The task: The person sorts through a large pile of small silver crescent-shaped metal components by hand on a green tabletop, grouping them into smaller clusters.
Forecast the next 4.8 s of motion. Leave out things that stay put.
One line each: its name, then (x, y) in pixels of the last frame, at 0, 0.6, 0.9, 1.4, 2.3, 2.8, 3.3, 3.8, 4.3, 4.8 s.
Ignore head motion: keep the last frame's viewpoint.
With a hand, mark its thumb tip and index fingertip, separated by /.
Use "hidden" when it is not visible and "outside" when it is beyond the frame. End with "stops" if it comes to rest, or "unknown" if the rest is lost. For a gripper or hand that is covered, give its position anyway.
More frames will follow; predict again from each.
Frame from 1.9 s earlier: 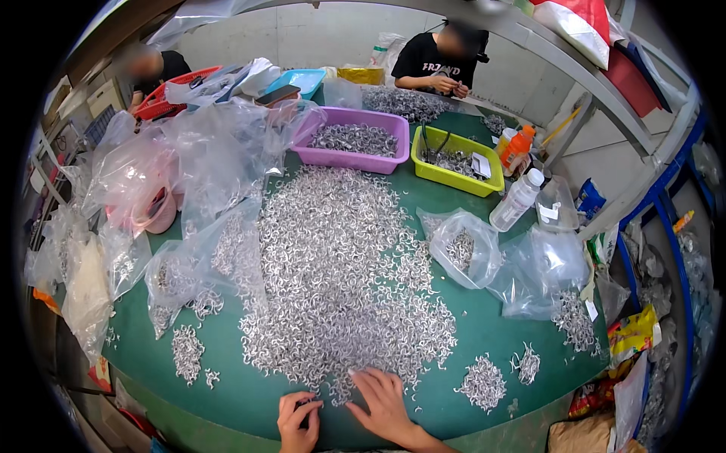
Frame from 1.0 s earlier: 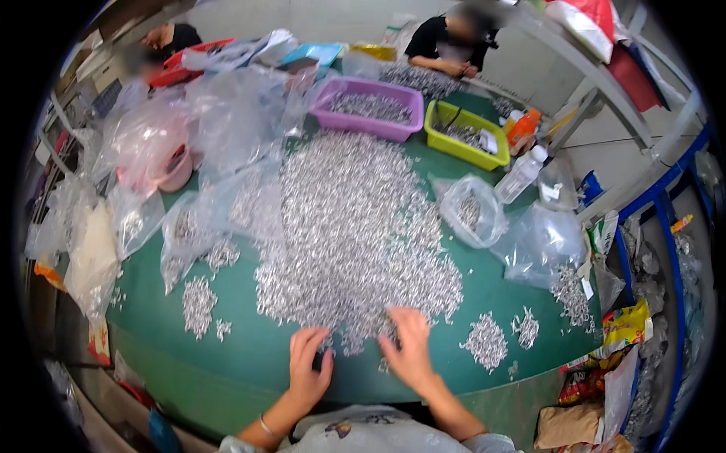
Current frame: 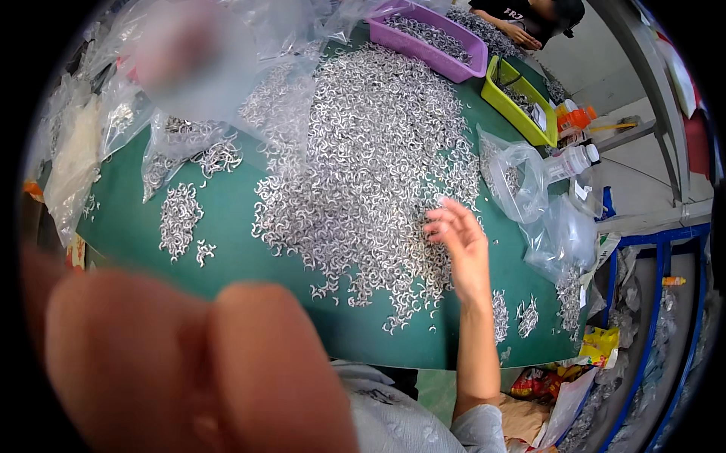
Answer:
large pile of silver crescent metal pieces: (374, 181) (365, 177) (367, 179) (366, 178) (365, 182) (380, 153) (377, 167) (375, 165) (377, 166) (382, 164)
right hand: (435, 222)/(437, 197) (429, 126)/(444, 115) (409, 146)/(448, 120) (402, 147)/(433, 114) (397, 160)/(400, 127) (376, 224)/(379, 191) (365, 263)/(375, 228) (361, 263)/(364, 238) (359, 262)/(363, 236) (363, 259)/(368, 234)

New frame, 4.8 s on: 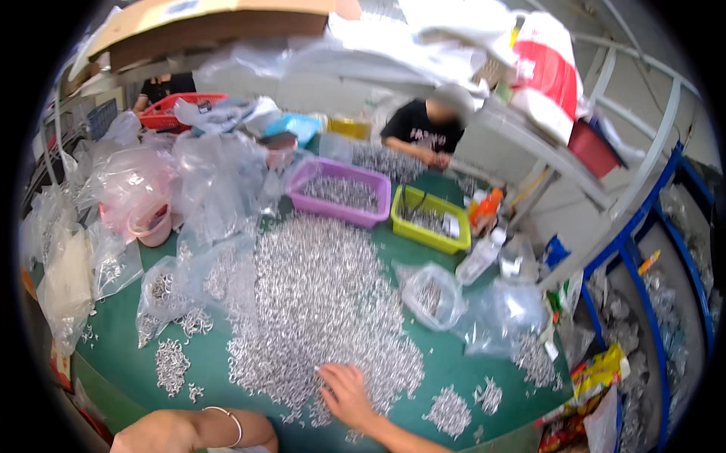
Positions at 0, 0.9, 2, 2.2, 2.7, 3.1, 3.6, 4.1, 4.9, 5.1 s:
right hand: (320, 390)/(318, 371) (326, 400)/(342, 366) (328, 405)/(334, 370) (328, 408)/(335, 369) (327, 407)/(330, 371) (327, 404)/(329, 371) (332, 397)/(332, 370) (340, 384)/(337, 368) (329, 406)/(330, 383) (332, 405)/(331, 384)

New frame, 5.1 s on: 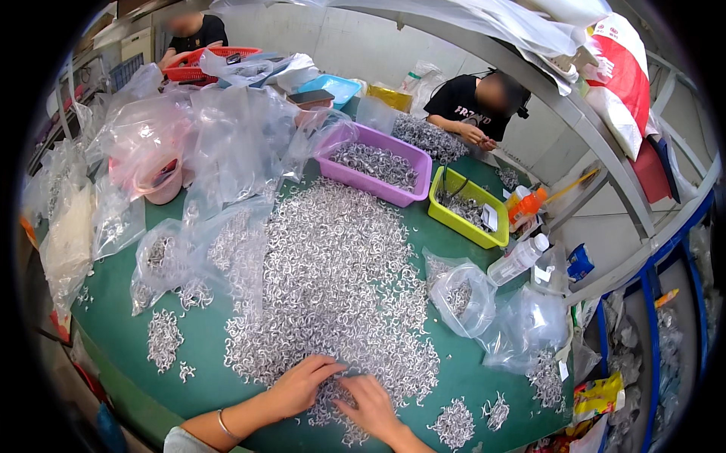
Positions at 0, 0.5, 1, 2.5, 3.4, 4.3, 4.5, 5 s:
large pile of silver crescent metal pieces: (331, 294) (331, 293) (332, 292) (328, 313) (325, 329) (324, 329) (325, 330) (329, 308)
left hand: (315, 384)/(343, 367) (316, 383)/(344, 370) (317, 380)/(339, 369) (304, 429)/(311, 418) (309, 426)/(317, 416) (326, 441)/(335, 432) (313, 436)/(326, 429) (332, 434)/(343, 421)
right hand: (335, 400)/(339, 378) (341, 394)/(344, 374) (332, 399)/(341, 373) (347, 408)/(347, 394) (348, 435)/(350, 418) (349, 441)/(351, 422) (364, 442)/(373, 423) (346, 433)/(362, 410)

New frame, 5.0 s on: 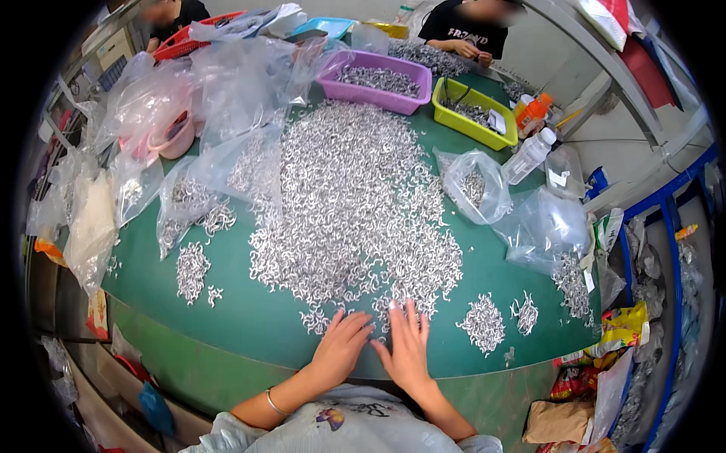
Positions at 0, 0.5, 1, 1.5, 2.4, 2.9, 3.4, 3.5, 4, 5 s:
large pile of silver crescent metal pieces: (349, 210) (354, 213) (353, 214) (352, 215) (352, 216) (352, 217) (352, 217) (352, 217) (352, 217) (345, 236)
left hand: (362, 344)/(372, 327) (361, 342)/(371, 329) (353, 345)/(363, 327) (344, 346)/(351, 326) (326, 341)/(341, 329) (341, 354)/(352, 339) (342, 355)/(355, 341) (342, 355)/(355, 342) (342, 356)/(355, 346) (333, 351)/(344, 341)
right hand: (376, 341)/(390, 311) (373, 342)/(382, 311) (370, 348)/(376, 317) (359, 359)/(366, 324) (354, 360)/(364, 324) (355, 364)/(364, 328) (356, 369)/(362, 333) (355, 371)/(361, 334) (358, 371)/(364, 336) (370, 358)/(376, 327)

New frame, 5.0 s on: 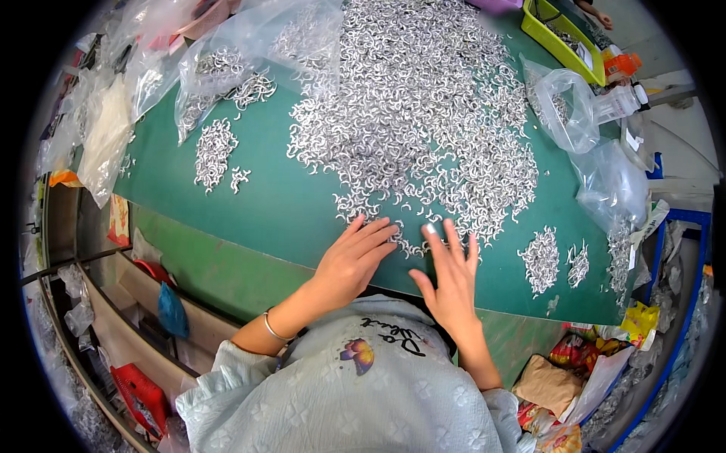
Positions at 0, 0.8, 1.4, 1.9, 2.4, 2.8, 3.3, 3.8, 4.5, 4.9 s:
left hand: (375, 255)/(392, 244) (375, 257)/(387, 243) (391, 268)/(406, 254) (395, 268)/(422, 248) (383, 277)/(402, 259) (385, 276)/(400, 263) (385, 274)/(401, 264) (380, 272)/(395, 256) (369, 250)/(384, 223) (392, 282)/(413, 258)
right hand: (416, 270)/(431, 234) (404, 287)/(412, 252) (412, 292)/(422, 261) (431, 284)/(443, 257) (412, 271)/(429, 235) (418, 257)/(431, 223) (407, 263)/(416, 231) (412, 265)/(414, 231) (397, 289)/(409, 247) (417, 278)/(438, 237)

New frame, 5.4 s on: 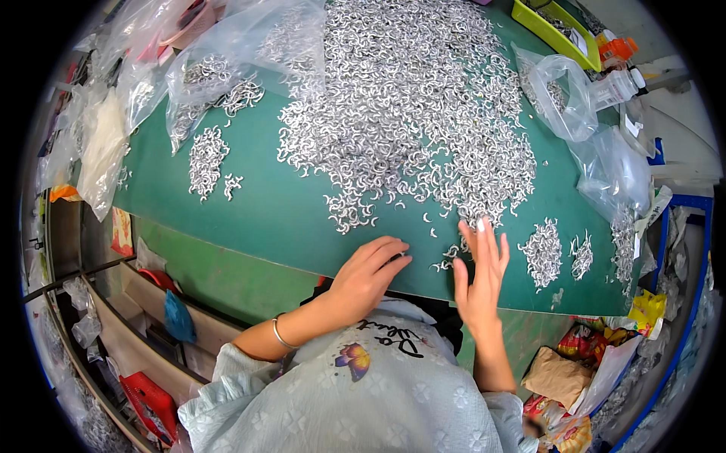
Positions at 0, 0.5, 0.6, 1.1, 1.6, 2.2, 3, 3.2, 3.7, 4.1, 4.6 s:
left hand: (390, 274)/(408, 255) (401, 273)/(415, 254) (400, 278)/(412, 262) (397, 275)/(404, 260) (414, 248)/(426, 226) (420, 268)/(444, 246) (402, 251)/(422, 235) (408, 224)/(428, 207) (403, 214)/(413, 206) (392, 245)/(399, 238) (396, 267)/(404, 253)
right hand: (451, 261)/(471, 225) (433, 259)/(447, 223) (435, 253)/(450, 217) (426, 282)/(437, 245) (465, 259)/(481, 223) (453, 269)/(468, 232) (460, 253)/(485, 221) (439, 263)/(448, 237) (442, 252)/(450, 228) (430, 251)/(443, 220) (417, 261)/(441, 220)

